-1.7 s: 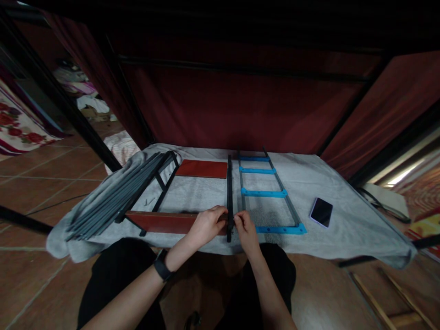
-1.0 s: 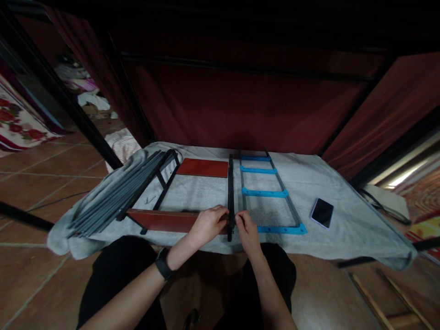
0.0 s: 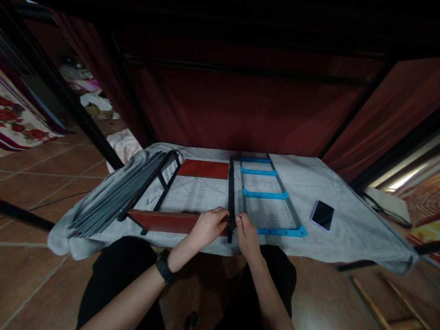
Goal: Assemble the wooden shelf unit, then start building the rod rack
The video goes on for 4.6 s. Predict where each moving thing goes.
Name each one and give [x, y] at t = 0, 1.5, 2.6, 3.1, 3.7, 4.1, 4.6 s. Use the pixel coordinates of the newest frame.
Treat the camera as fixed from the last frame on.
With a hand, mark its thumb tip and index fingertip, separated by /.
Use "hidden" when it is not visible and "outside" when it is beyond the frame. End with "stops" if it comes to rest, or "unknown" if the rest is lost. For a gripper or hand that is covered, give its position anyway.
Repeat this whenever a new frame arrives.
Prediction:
small hex key: [236, 218] [235, 217] [233, 228] stops
left hand: [223, 222]/[229, 221] [225, 225]/[230, 217] [233, 219]/[233, 210] stops
right hand: [238, 219]/[234, 222] [237, 219]/[237, 228] [233, 230]/[230, 232] stops

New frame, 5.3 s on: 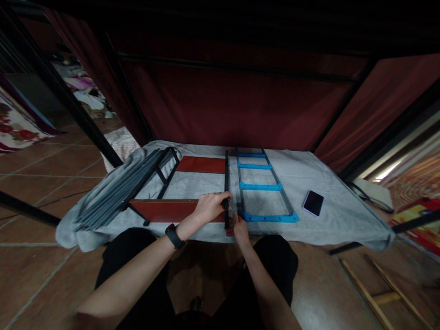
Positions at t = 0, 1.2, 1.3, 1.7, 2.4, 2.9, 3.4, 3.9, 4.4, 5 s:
small hex key: [232, 216] [232, 217] [233, 218] [232, 217] [231, 215] [231, 215] [231, 214] [232, 214] [235, 206] [232, 203]
left hand: [229, 208]/[231, 199] [230, 208]/[232, 200] [230, 208]/[232, 200] [230, 209]/[233, 200] [230, 209]/[232, 201] [229, 209]/[233, 201] [229, 209]/[233, 201] [230, 210]/[234, 202] [227, 211]/[235, 203] [221, 212]/[233, 195]
right hand: [233, 215]/[230, 219] [231, 216]/[230, 221] [231, 217]/[230, 220] [230, 218]/[230, 221] [231, 221]/[230, 219] [232, 221]/[230, 220] [232, 221]/[230, 219] [232, 221]/[229, 220] [237, 207]/[234, 209] [235, 207]/[231, 204]

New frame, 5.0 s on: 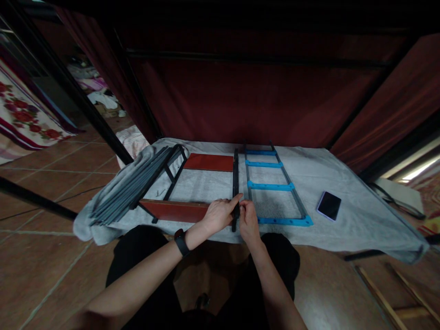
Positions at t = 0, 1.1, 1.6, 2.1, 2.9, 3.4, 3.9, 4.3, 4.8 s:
black metal shelf frame with attached wooden board: [186, 212] [189, 213] [204, 215] [204, 215] [203, 214] stops
small hex key: [240, 204] hidden [131, 215] [130, 206] [130, 204] [131, 202] stops
left hand: [228, 213]/[241, 195] [210, 215]/[216, 201] [129, 206]/[131, 207] [129, 202]/[139, 202] [131, 202]/[136, 204] [131, 202]/[136, 202] [132, 200]/[136, 203] [133, 201]/[135, 203] [128, 191]/[135, 192]
right hand: [242, 208]/[238, 205] [240, 226]/[235, 225] unknown

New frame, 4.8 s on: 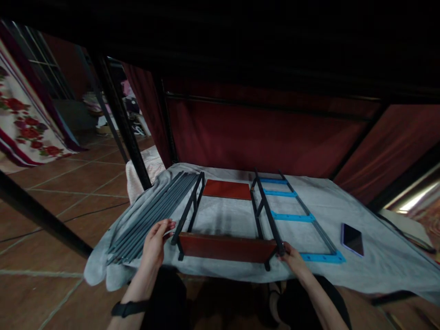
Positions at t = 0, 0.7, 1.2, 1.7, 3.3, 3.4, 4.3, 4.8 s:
black metal shelf frame with attached wooden board: [227, 248] [179, 208] stops
small hex key: [170, 231] [181, 202] [188, 199] hidden hidden hidden hidden hidden
left hand: [170, 220]/[171, 222] [186, 193]/[185, 196] [191, 198]/[192, 198] [195, 200]/[199, 202] unknown
right hand: [276, 249]/[274, 248] [245, 181]/[245, 182] [228, 185]/[228, 183] [223, 184]/[226, 185] [218, 185]/[215, 183] [216, 184]/[212, 181] [208, 185]/[201, 177] [207, 185]/[200, 178]

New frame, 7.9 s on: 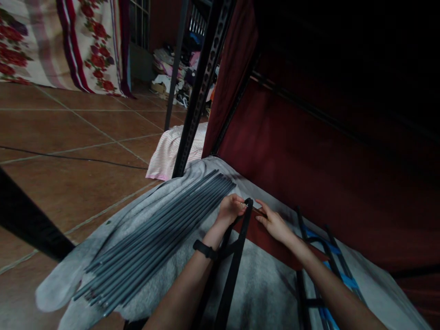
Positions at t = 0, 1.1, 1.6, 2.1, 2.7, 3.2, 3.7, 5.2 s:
left hand: [248, 204]/[243, 202] [251, 206]/[248, 206] [251, 206]/[249, 205] [250, 204]/[248, 202] [228, 210]/[230, 208] [230, 225]/[232, 224] unknown
right hand: [259, 217]/[253, 203] [258, 217]/[254, 212] [259, 217]/[254, 212] [258, 218]/[254, 212] [256, 219]/[249, 199] [255, 217]/[245, 203] stops

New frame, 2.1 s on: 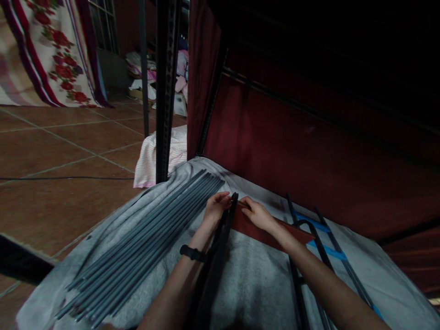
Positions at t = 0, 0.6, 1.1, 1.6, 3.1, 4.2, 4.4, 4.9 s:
left hand: [233, 199]/[232, 197] [215, 207]/[216, 206] [218, 222]/[220, 220] unknown
right hand: [243, 210]/[238, 206] [240, 212]/[233, 194] [239, 210]/[229, 198] stops

